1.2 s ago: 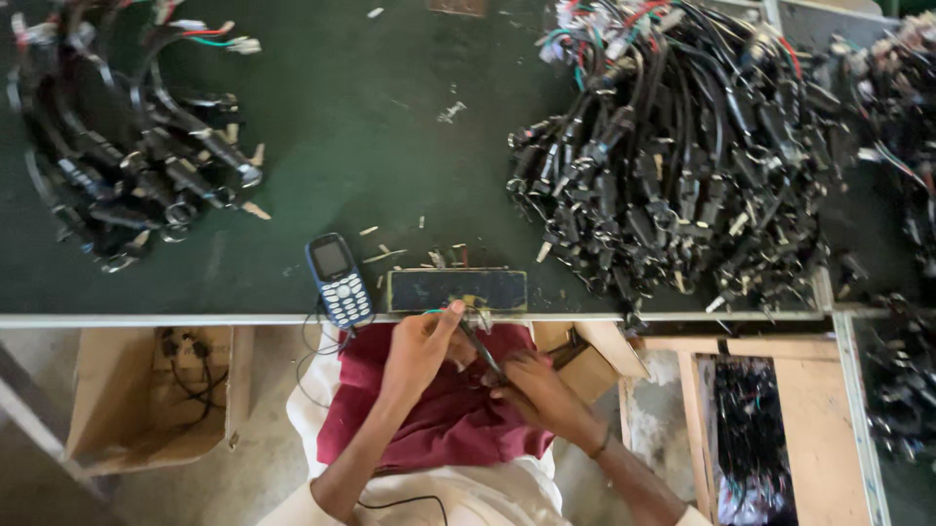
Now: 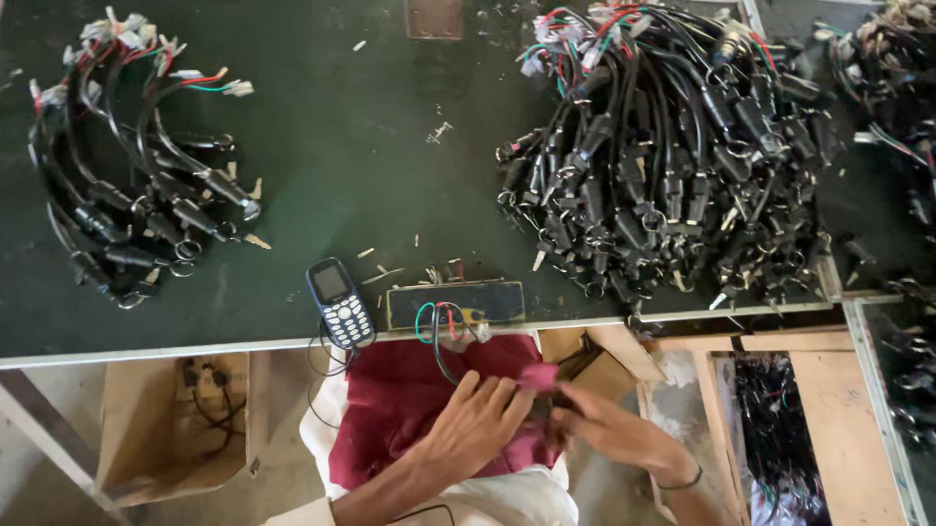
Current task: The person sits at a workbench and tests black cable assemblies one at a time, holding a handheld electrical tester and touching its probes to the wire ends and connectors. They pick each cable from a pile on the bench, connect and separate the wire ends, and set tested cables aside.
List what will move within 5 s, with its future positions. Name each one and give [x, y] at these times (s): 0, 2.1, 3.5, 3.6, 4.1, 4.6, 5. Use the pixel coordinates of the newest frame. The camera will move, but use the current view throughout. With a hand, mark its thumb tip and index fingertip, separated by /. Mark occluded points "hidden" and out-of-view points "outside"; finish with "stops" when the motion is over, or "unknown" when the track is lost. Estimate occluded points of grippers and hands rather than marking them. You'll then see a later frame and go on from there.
black cable assembly with key switch: [456, 378] [253, 216] hidden hidden hidden hidden hidden
black cable assembly with key switch: hidden hidden [458, 322] [448, 306] [453, 351] [458, 372] [485, 394]
left hand: [510, 417]/[525, 386] [277, 236]/[292, 208] [485, 337]/[477, 289] [475, 315]/[487, 295] [463, 342]/[485, 325] [467, 356]/[484, 357] [489, 379]/[503, 395]
right hand: [551, 412]/[536, 394] [735, 231]/[730, 214] [544, 349]/[538, 314] [558, 340]/[564, 320] [590, 269]/[615, 253] [502, 346]/[505, 323] [504, 365]/[499, 353]

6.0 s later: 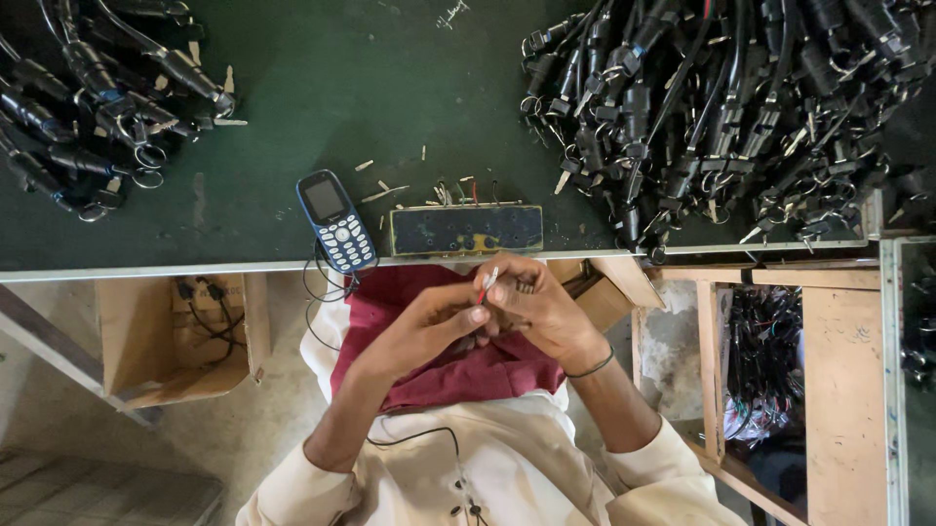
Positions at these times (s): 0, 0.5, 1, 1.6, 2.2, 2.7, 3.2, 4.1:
black cable assembly with key switch: [474, 311] [472, 313] [464, 312] [450, 311] [450, 325] [454, 319] [456, 326] [463, 335]
left hand: [485, 311]/[494, 318] [483, 304]/[494, 312] [472, 294]/[483, 294] [483, 300]/[483, 292] [478, 311]/[476, 311] [488, 312]/[486, 306] [485, 314]/[487, 315] [479, 295]/[481, 299]
right hand: [494, 288]/[484, 289] [508, 283]/[481, 282] [509, 281]/[490, 289] [502, 281]/[484, 276] [477, 299]/[476, 304] [501, 289]/[494, 295] [500, 300]/[496, 303] [511, 304]/[496, 289]

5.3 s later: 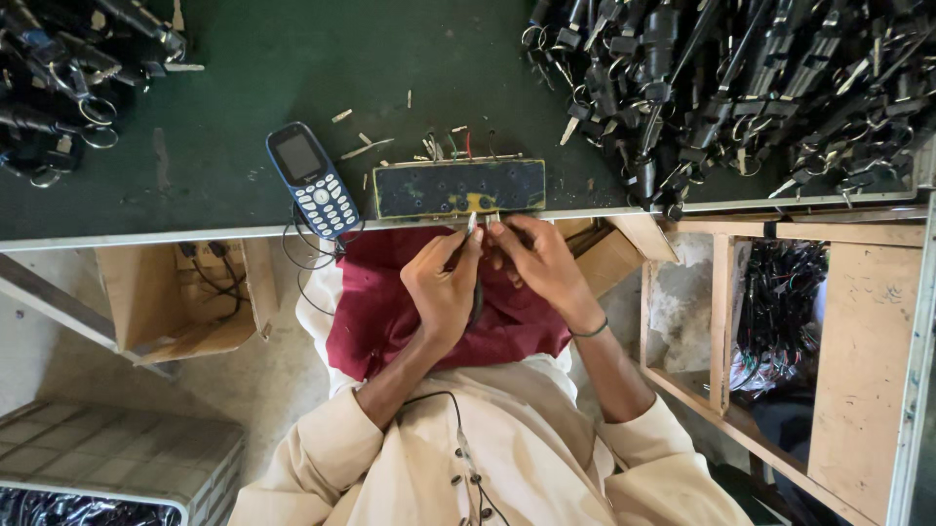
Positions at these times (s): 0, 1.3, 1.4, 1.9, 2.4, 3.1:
left hand: [476, 234]/[471, 231] [452, 231]/[454, 238] [456, 239]/[459, 249] [463, 238]/[457, 256] [446, 235]/[443, 243] [450, 233]/[445, 248]
right hand: [496, 227]/[492, 248] [481, 233]/[475, 239] [482, 232]/[477, 236] stops

